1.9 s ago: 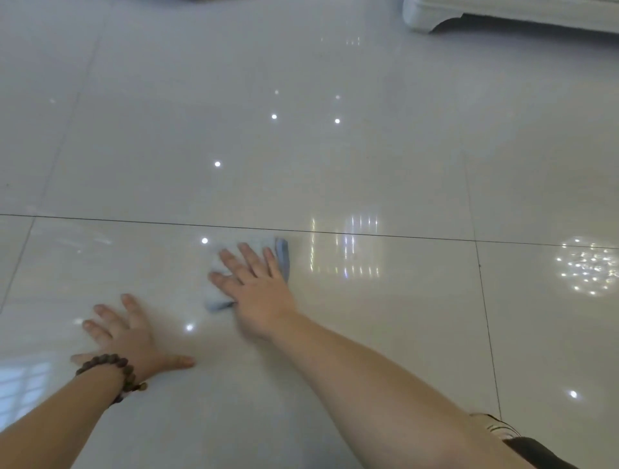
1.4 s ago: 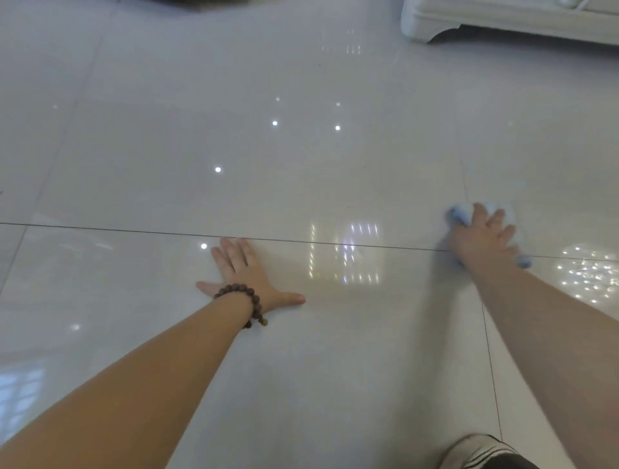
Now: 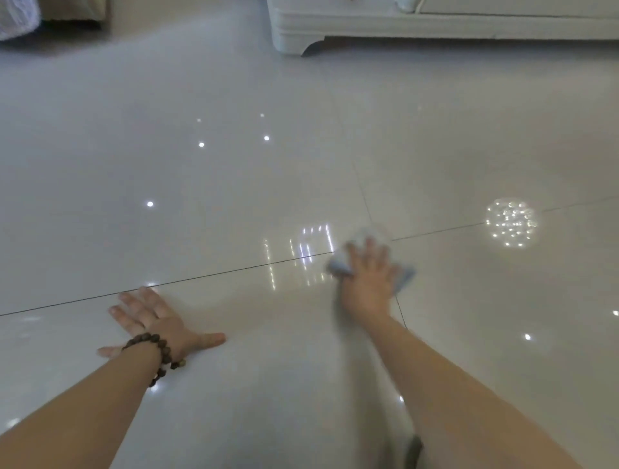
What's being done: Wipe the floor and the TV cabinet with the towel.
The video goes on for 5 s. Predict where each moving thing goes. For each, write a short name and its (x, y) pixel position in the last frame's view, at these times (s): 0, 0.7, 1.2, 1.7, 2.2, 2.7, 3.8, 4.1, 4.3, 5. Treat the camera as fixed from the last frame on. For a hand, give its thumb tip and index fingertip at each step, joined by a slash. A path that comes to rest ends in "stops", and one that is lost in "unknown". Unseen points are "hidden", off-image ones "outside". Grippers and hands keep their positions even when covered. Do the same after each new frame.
light blue towel: (370, 263) (566, 256) (456, 289) (464, 211) (380, 177) (483, 217) (527, 157) (542, 165) (608, 192) (541, 231)
left hand: (233, 336)/(142, 289) (277, 313)/(234, 263) (417, 314)/(365, 241) (425, 289)/(367, 223) (425, 286)/(366, 222) (431, 286)/(372, 219) (506, 267)/(460, 200) (507, 267)/(462, 200) stops
right hand: (347, 269)/(351, 241) (566, 266)/(553, 247) (472, 314)/(441, 288) (446, 233)/(444, 202) (379, 192)/(357, 174) (488, 232)/(463, 212) (512, 167)/(510, 143) (546, 181)/(522, 163) (593, 202)/(592, 178) (527, 248)/(517, 222)

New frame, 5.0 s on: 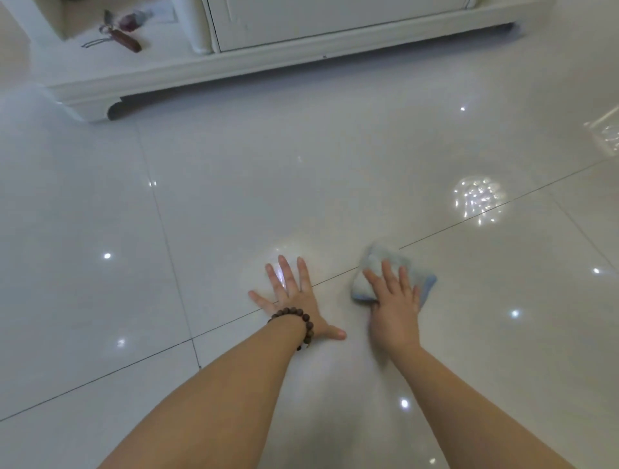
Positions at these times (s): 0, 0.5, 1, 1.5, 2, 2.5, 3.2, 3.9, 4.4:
light blue towel: (392, 277) (366, 274) hidden hidden hidden hidden hidden hidden hidden
left hand: (348, 336)/(297, 259) (259, 309)/(251, 301) unknown
right hand: (379, 299)/(366, 270) (375, 280)/(369, 253) unknown

